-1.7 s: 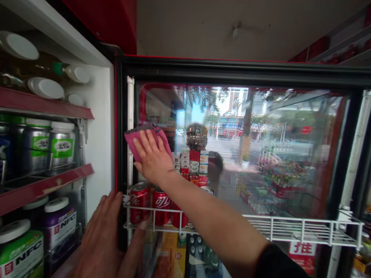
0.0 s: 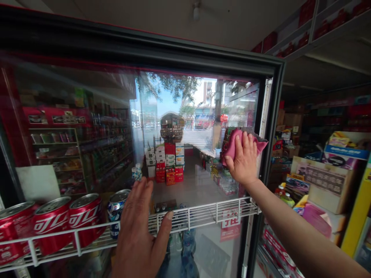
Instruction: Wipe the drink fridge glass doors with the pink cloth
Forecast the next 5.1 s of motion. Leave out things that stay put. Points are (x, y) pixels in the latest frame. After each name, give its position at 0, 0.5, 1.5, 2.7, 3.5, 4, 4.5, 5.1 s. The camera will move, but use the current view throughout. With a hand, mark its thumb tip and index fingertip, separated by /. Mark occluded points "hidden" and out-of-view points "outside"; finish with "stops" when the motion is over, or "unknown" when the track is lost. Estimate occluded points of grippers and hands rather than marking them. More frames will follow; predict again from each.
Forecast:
pink cloth: (241, 147) (203, 122) (61, 120) (108, 168) (186, 159) (238, 147) (249, 94) (244, 127)
left hand: (164, 213)/(150, 184) (112, 225)/(86, 195) outside (65, 250)/(27, 219) (172, 212)/(160, 184) (200, 200)/(193, 173) (218, 170)/(215, 141) (227, 180)/(223, 154)
right hand: (225, 155)/(236, 136) (183, 129)/(199, 107) (32, 144)/(23, 107) (115, 190)/(91, 185) (186, 179)/(172, 165) (225, 157)/(228, 137) (231, 102)/(241, 79) (230, 135)/(238, 116)

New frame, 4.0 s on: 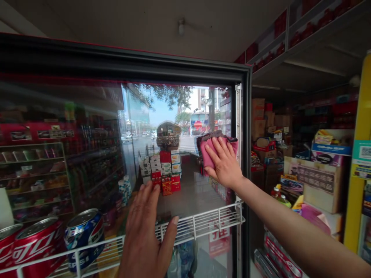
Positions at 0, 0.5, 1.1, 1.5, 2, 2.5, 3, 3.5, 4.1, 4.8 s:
pink cloth: (216, 153) (220, 100) (220, 133) (220, 146) (219, 161) (221, 179) outside outside hidden hidden
left hand: (169, 217)/(158, 187) (187, 181)/(178, 151) (200, 190)/(193, 163) (195, 200)/(187, 171) (181, 218)/(168, 183) (184, 255)/(169, 212) outside outside unknown
right hand: (204, 165)/(205, 144) (203, 109)/(212, 87) (208, 141)/(213, 122) (209, 154)/(216, 135) (206, 167)/(219, 149) (223, 172)/(222, 160) outside outside outside unknown

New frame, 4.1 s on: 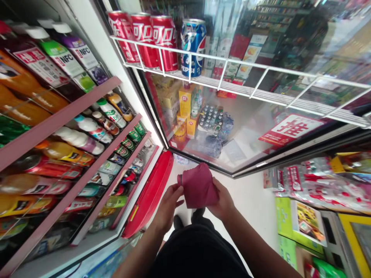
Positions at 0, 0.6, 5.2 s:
pink cloth: (198, 186) (184, 208) hidden
left hand: (183, 186)/(183, 186) (169, 199)/(172, 199) unknown
right hand: (210, 176)/(202, 177) (196, 200)/(191, 200) unknown

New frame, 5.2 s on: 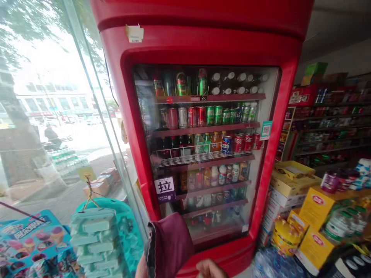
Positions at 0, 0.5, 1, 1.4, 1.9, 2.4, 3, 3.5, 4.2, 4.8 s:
pink cloth: hidden (137, 162) (165, 134) (162, 144) (159, 124) (161, 138) (164, 116) (185, 119) (178, 115) (193, 120)

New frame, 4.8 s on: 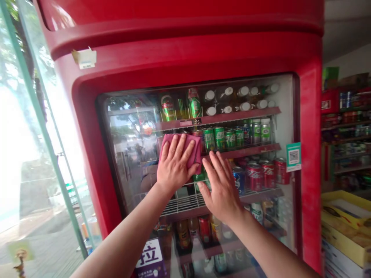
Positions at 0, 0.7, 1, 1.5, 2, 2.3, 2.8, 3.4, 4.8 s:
pink cloth: (181, 154) (201, 155) (206, 121) (210, 119) (238, 148) (242, 111) (255, 116) (271, 127) (254, 149)
left hand: (198, 163)/(192, 139) (213, 161)/(207, 139) (224, 129)/(208, 109) (226, 127)/(210, 107) (250, 158)/(250, 135) (261, 120)/(251, 97) (270, 130)/(269, 105) (287, 139)/(287, 116) (266, 158)/(264, 138)
right hand: (202, 179)/(205, 157) (245, 175)/(244, 156) (252, 168)/(255, 148) (258, 165)/(261, 146) (268, 166)/(266, 150) (274, 165)/(274, 148) (289, 164)/(286, 148) (298, 173)/(296, 155) (312, 184)/(317, 164)

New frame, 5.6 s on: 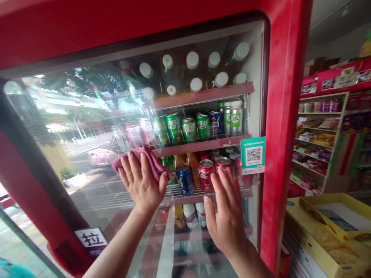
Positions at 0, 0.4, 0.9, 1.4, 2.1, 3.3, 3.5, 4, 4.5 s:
pink cloth: (141, 166) (141, 177) (131, 183) (73, 178) (31, 153) (74, 206) (69, 202) (129, 194) (138, 186)
left hand: (168, 173)/(145, 156) (164, 188)/(148, 168) (150, 197)/(138, 176) (109, 181)/(73, 169) (69, 162)/(39, 137) (102, 211)/(79, 198) (102, 204)/(72, 193) (148, 204)/(133, 187) (166, 194)/(145, 178)
right hand: (210, 196)/(214, 174) (174, 208)/(176, 185) (142, 213)/(144, 191) (137, 216)/(138, 194) (111, 215)/(113, 193) (107, 228)/(107, 207) (122, 227)/(123, 206) (147, 222)/(148, 200) (190, 219)/(196, 196)

